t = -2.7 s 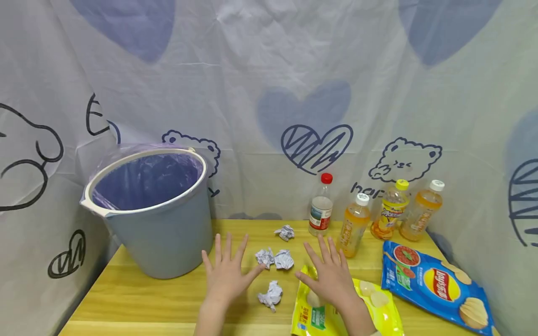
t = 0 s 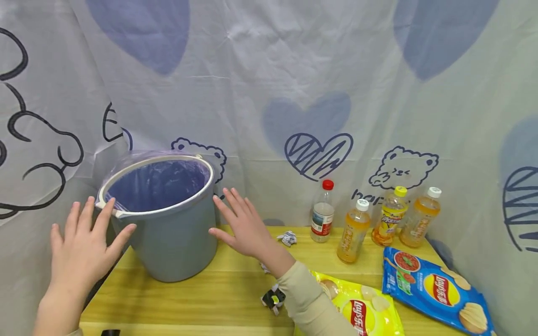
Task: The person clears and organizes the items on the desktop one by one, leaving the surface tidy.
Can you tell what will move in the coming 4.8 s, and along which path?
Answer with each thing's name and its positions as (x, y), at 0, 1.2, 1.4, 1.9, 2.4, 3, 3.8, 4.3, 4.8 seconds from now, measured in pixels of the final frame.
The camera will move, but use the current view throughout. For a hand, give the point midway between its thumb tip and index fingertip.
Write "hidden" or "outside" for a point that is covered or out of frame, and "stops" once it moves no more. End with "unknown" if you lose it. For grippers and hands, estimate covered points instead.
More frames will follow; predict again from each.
gray trash can with purple liner: (164, 217) (164, 217) (164, 217) (164, 217) (165, 217) (165, 220) (164, 223) (169, 226) (176, 239)
left hand: (131, 210) (133, 180) stops

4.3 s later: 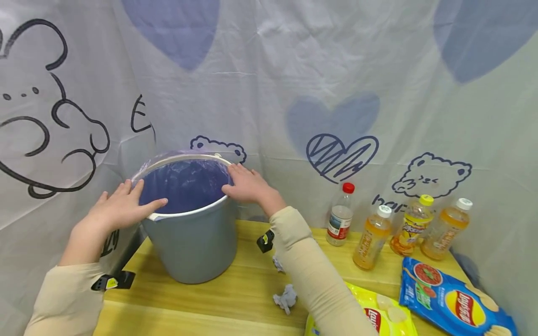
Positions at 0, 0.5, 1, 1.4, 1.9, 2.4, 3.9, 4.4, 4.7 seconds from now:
gray trash can with purple liner: (189, 217) (195, 231) (204, 242) (211, 246) stops
left hand: (157, 190) (162, 202) (169, 211) (175, 213) (179, 212) unknown

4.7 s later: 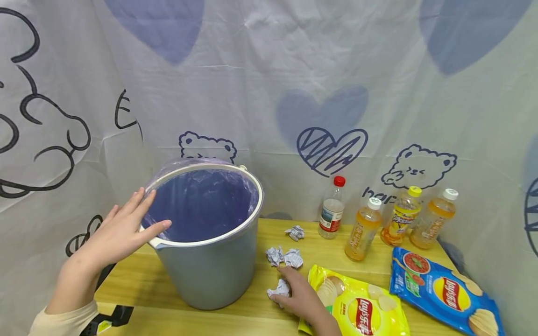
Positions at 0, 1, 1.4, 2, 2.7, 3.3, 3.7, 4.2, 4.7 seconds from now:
crumpled white paper ball: (279, 291) (280, 294) (282, 290) (293, 273) (310, 261) (304, 239) (291, 223) (269, 205) (241, 191)
right hand: (272, 274) (274, 284) (277, 279) (288, 264) (302, 251) (298, 230) (287, 216) (267, 199) (240, 186)

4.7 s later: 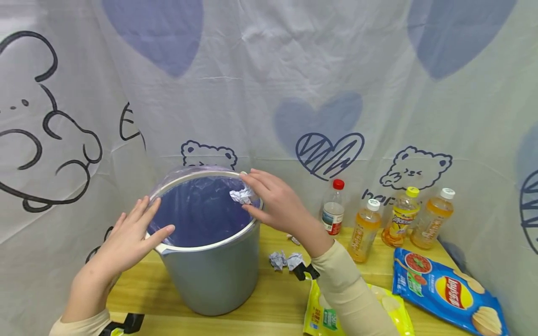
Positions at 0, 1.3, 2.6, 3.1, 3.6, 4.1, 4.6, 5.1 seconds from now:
crumpled white paper ball: (242, 195) (220, 184) hidden hidden hidden hidden hidden hidden
right hand: (242, 191) (219, 181) (258, 177) (272, 195) (281, 218) (285, 238) (288, 249) (289, 254)

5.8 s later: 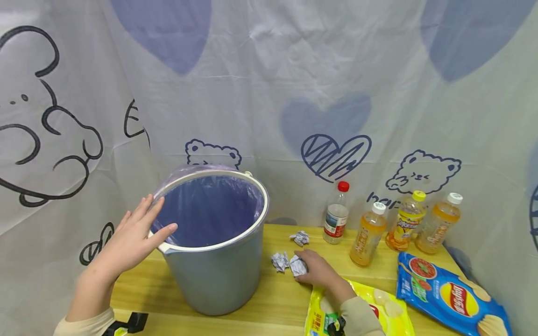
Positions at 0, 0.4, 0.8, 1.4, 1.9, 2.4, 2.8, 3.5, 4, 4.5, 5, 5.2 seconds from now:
crumpled white paper ball: (298, 266) (300, 262) (303, 252) (305, 238) (304, 223) (302, 205) (293, 192) (267, 174) (244, 173) (228, 177) hidden hidden
right hand: (292, 259) (293, 253) (296, 245) (299, 231) (298, 218) (296, 202) (287, 188) (262, 172) (240, 171) (226, 175) (225, 176) (230, 174)

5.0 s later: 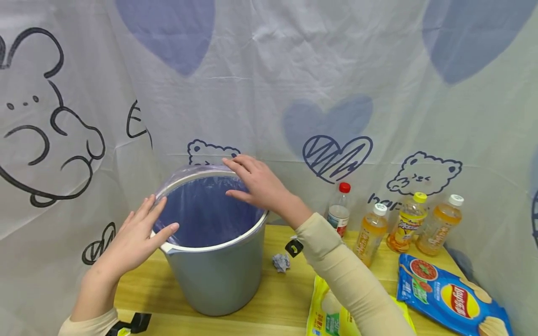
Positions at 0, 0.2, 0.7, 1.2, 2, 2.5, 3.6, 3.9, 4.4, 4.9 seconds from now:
crumpled white paper ball: (282, 263) (282, 263) (282, 263) (282, 263) (282, 263) (282, 263) (284, 263) (287, 261) (292, 252) (296, 246)
right hand: (226, 177) (232, 175) (255, 175) (278, 185) (280, 223) (279, 240) (279, 256) (282, 254) (287, 247) (290, 241)

